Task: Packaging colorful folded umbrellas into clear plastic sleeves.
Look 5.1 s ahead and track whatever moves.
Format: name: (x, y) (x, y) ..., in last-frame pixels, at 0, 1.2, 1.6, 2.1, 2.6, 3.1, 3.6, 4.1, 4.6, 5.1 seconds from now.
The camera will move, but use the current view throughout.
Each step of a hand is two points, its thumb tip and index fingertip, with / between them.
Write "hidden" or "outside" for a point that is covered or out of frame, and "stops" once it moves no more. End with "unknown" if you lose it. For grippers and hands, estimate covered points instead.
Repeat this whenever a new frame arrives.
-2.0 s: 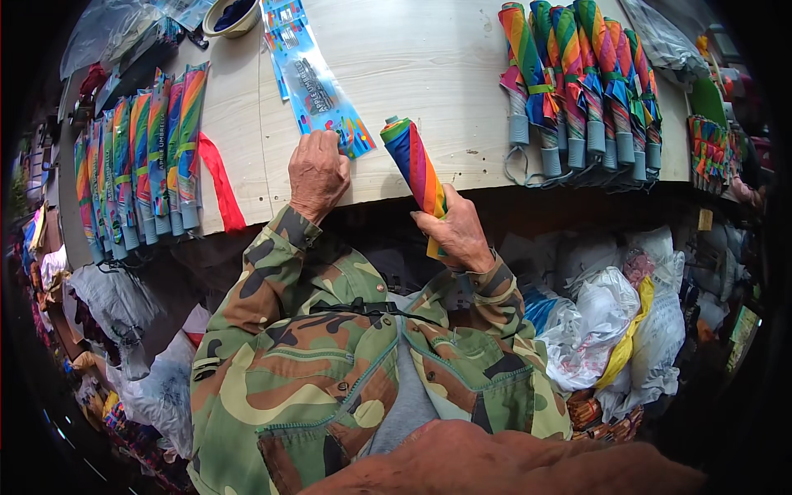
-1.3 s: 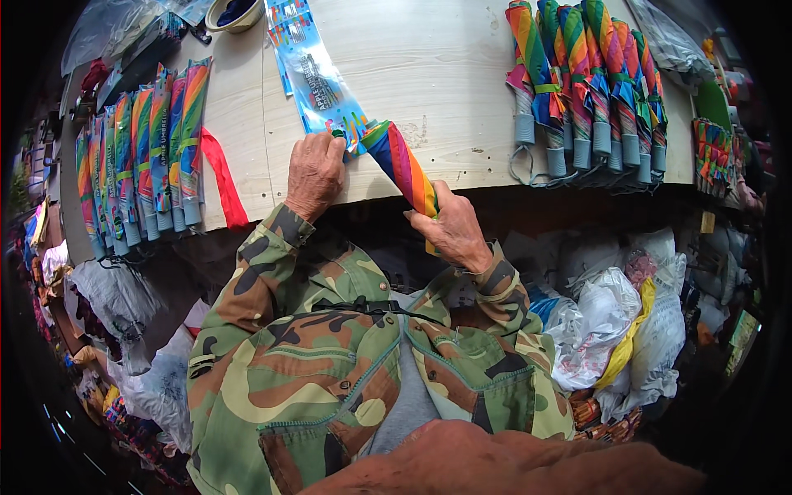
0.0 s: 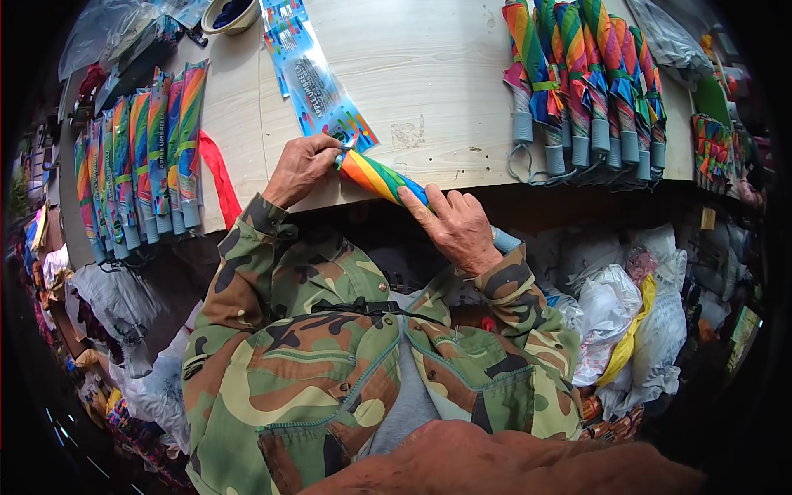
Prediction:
folded rainbow umbrella: (411, 198) (480, 217) (487, 225) (474, 242) (509, 271) (499, 234) (477, 215) (530, 224) (423, 9) (332, 60)
clear plastic sleeve with blue print: (314, 89) (373, 86) (417, 91) (462, 94) (522, 113) (496, 135) (464, 125) (499, 143) (379, 17) (315, 56)
left hand: (334, 151)/(341, 150) (313, 129)/(348, 123) (342, 109)/(380, 101) (378, 72)/(421, 83) (414, 117)/(451, 117) (429, 106)/(427, 118) (392, 111)/(396, 123) (396, 197)/(389, 151) (382, 169)/(379, 147) (364, 173)/(357, 142)
right hand: (433, 212)/(404, 187) (383, 241)/(379, 189) (392, 235)/(385, 181) (399, 222)/(411, 170) (426, 220)/(414, 184) (389, 203)/(404, 190) (379, 191)/(398, 193) (410, 188)/(413, 200) (362, 228)/(394, 185) (352, 232)/(382, 182)

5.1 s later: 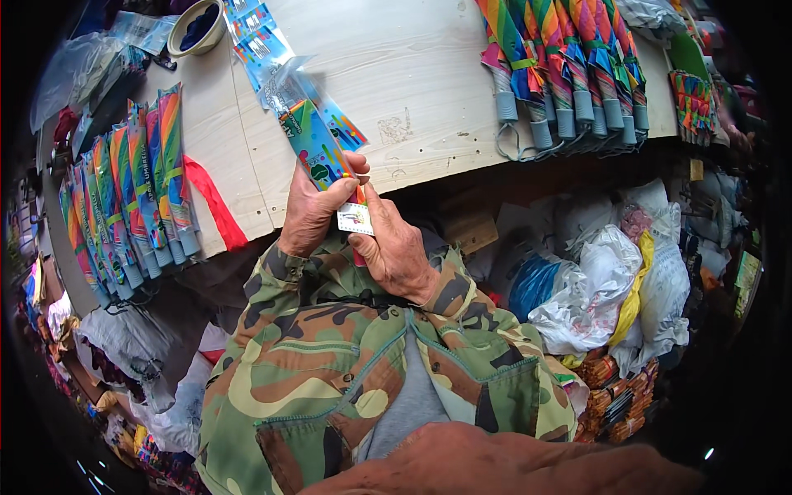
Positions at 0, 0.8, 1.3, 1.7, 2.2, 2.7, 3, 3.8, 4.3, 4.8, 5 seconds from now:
folded rainbow umbrella: (332, 171) (332, 166) (307, 184) (207, 172) (79, 238) hidden hidden (51, 277) stops
clear plastic sleeve with blue print: (295, 109) (294, 103) (254, 132) (190, 150) (74, 226) hidden hidden (45, 265) stops
pile of folded rainbow umbrellas: (563, 62) (563, 62) (563, 62) (563, 62) (563, 62) (563, 62) (557, 83) (528, 59) (532, 43) (525, 38) (539, 35)
folded rainbow umbrella: hidden hidden hidden hidden hidden hidden hidden hidden (632, 63) (646, 101) (663, 117)
left hand: (353, 178)/(341, 147) (315, 161)/(350, 158) (284, 133)/(310, 137) (268, 189)/(283, 182) (102, 269)/(93, 268) (144, 181)/(126, 177) (237, 190)/(226, 168) (472, 71)/(417, 52) (517, 61)/(438, 30) (508, 63)/(440, 33) (503, 65)/(430, 31)
right hand: (351, 239)/(372, 183) (350, 201)/(358, 174) (364, 249)/(383, 200) (276, 256)/(275, 191) (388, 160)/(406, 128) (670, 97)/(667, 111) (653, 99)/(648, 112) (616, 70)/(621, 72) (630, 74)/(625, 78) (641, 108)/(636, 108) (659, 119)/(654, 121)

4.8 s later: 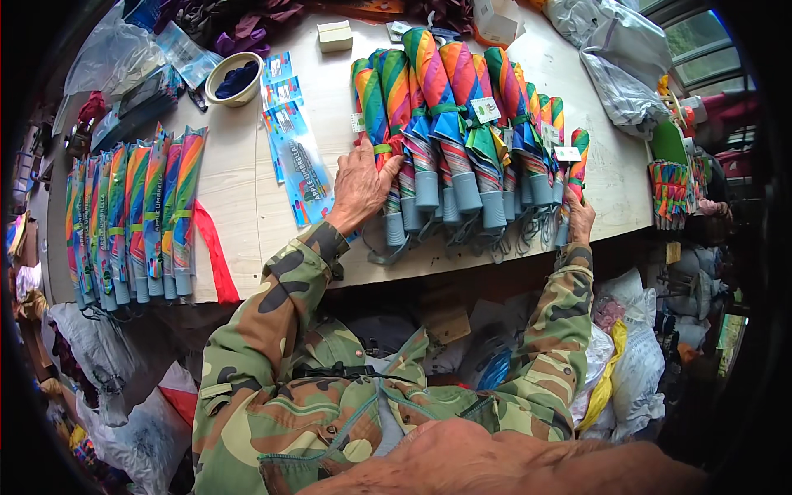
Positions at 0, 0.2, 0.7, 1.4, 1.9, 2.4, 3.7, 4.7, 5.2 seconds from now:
folded rainbow umbrella: (575, 179) (589, 191) (574, 239) (387, 245) (381, 246) (372, 267) (386, 282) (369, 280) (370, 277)
left hand: (399, 160)/(365, 140) (394, 162)/(360, 138) (384, 167)/(349, 138) (375, 282)/(374, 264) (365, 291)/(357, 268) (336, 284)/(321, 219) (321, 260)/(309, 245) (313, 245)/(311, 238) (321, 250)/(318, 246)
right hand: (568, 187)/(568, 188) (582, 193)/(581, 197) (552, 256)/(558, 248) (404, 220)/(419, 184) (399, 181)/(408, 157) (347, 275)/(340, 251) (374, 300)/(387, 281) (358, 303)/(368, 263) (367, 299)/(375, 254)

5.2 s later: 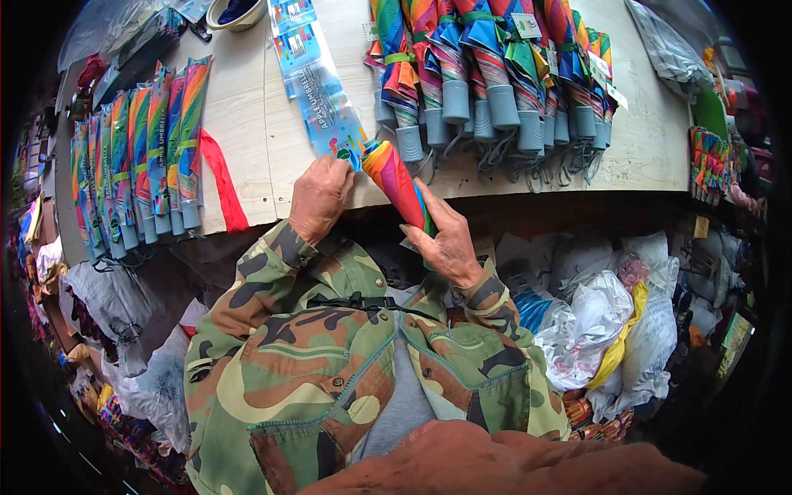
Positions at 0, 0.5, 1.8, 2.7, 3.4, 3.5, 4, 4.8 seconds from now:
folded rainbow umbrella: (411, 205) (414, 208) (397, 211) (373, 209) (374, 213) (371, 211) (363, 212) (339, 199)
clear plastic sleeve with blue print: (319, 99) (310, 105) (308, 100) (324, 111) (322, 103) (318, 101) (297, 114) (283, 119)
left hand: (351, 174)/(348, 170) (347, 172)/(350, 176) (346, 159)/(302, 139) (311, 147)/(355, 138) (313, 143)/(362, 130) (297, 137)/(337, 124) (325, 162)/(361, 151) (301, 131)/(310, 136)
right hand: (407, 232)/(418, 179) (419, 233)/(422, 186) (405, 224)/(397, 191) (380, 210)/(364, 215) (380, 206)/(359, 214) (364, 208)/(355, 203) (366, 206)/(345, 205) (359, 222)/(369, 217)

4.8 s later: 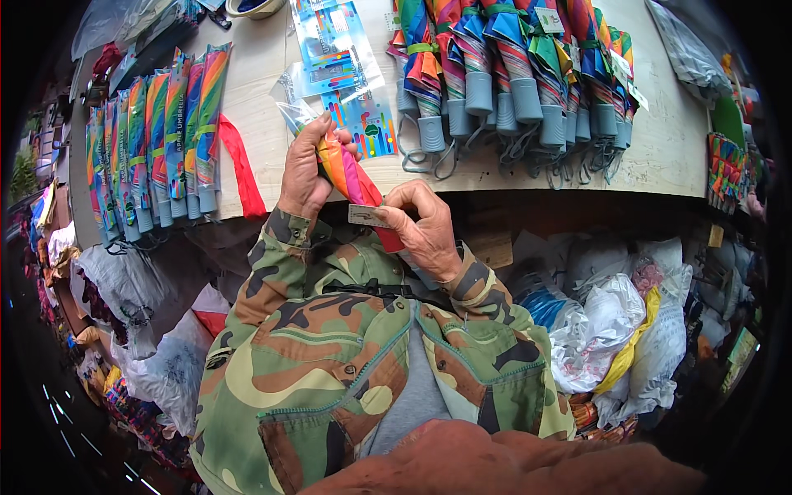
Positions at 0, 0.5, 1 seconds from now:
left hand: (322, 119)/(330, 124) (354, 162)/(371, 161) (354, 177)/(361, 156)
right hand: (379, 212)/(389, 206) (377, 185)/(393, 191) (363, 210)/(377, 203)

